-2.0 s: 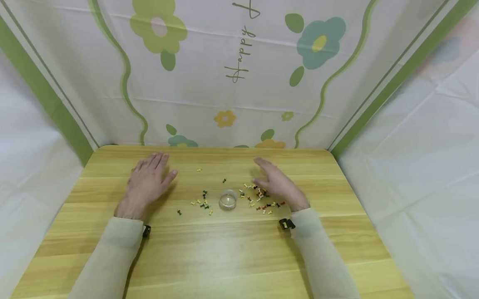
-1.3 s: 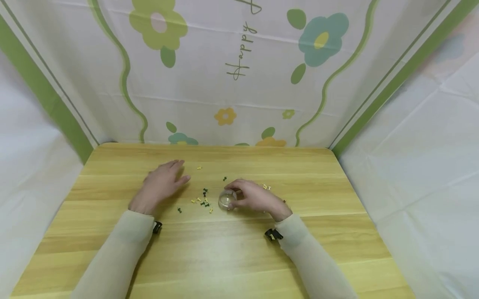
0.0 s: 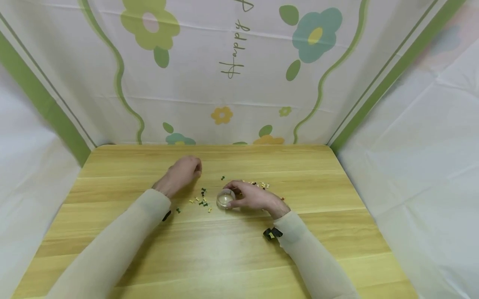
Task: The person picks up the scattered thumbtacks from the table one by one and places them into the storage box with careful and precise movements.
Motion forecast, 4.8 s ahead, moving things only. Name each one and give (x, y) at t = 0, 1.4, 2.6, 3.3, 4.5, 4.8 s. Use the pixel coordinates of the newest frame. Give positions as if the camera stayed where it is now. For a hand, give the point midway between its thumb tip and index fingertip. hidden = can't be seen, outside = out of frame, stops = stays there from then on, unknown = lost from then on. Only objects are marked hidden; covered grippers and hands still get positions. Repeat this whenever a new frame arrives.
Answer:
left hand: (198, 174) (218, 189) (204, 191) (206, 190) (222, 201) (218, 197)

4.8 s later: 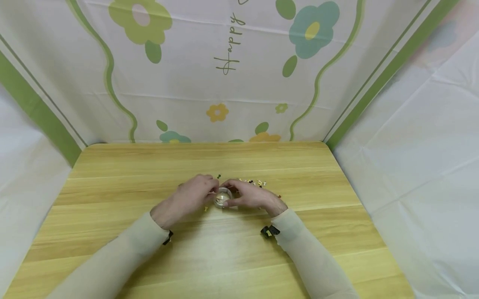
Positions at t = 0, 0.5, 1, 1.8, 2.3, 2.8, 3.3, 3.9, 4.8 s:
dark thumbtack: hidden hidden (200, 190) (200, 188) (201, 184) (205, 184) (209, 186) (214, 191) (217, 194)
left hand: (214, 197) (197, 196) (195, 194) (197, 193) (201, 189) (205, 188) (208, 190) (213, 195) (218, 199)

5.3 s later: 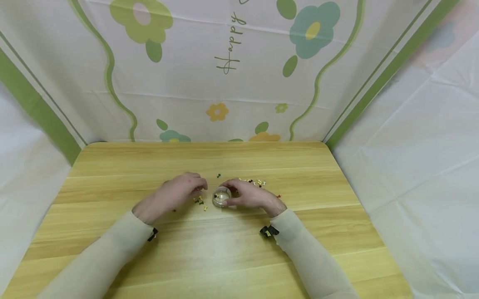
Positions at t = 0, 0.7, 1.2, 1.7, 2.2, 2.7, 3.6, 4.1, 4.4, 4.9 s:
yellow thumbtack: hidden (187, 199) (190, 197) (199, 195) (209, 193) (216, 193) hidden hidden hidden hidden
left hand: (202, 194) (185, 202) (187, 201) (198, 198) (208, 197) (215, 196) (212, 196) (194, 200) (181, 204) (172, 211)

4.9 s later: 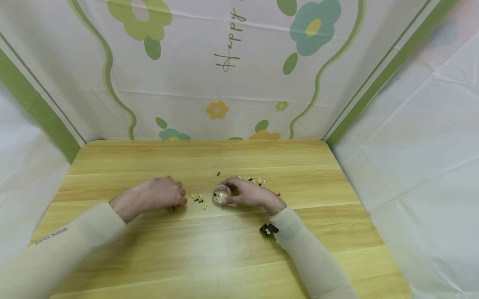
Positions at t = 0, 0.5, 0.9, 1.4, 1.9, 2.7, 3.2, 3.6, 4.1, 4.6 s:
green thumbtack: (174, 207) (177, 207) (186, 202) (196, 196) (204, 192) (214, 190) (215, 191) hidden hidden hidden
left hand: (172, 210) (173, 206) (182, 204) (195, 202) (205, 197) (216, 195) (216, 197) (213, 198) (196, 195) (191, 196)

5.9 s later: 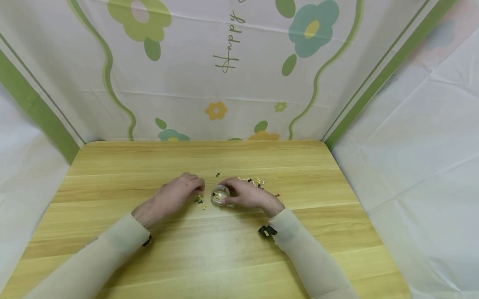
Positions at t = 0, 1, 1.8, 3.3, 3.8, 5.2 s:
yellow thumbtack: (200, 191) (210, 188) (216, 188) hidden hidden hidden
left hand: (200, 194) (210, 190) (216, 190) (201, 200) (201, 203) (204, 194)

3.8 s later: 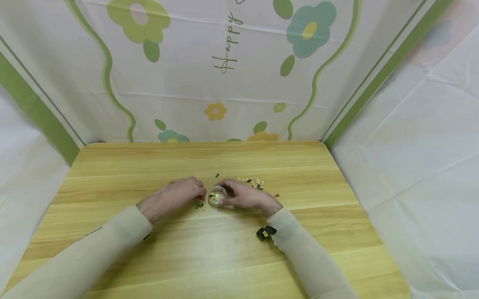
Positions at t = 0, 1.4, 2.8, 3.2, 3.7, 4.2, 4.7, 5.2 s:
yellow thumbtack: (201, 197) (205, 191) (213, 188) hidden hidden hidden hidden hidden
green thumbtack: (198, 207) (198, 207) (198, 207) (198, 207) (198, 207) (198, 205) (198, 203) (199, 197)
left hand: (200, 203) (203, 194) (211, 192) (203, 195) (198, 207) (197, 211) (197, 211) (198, 203)

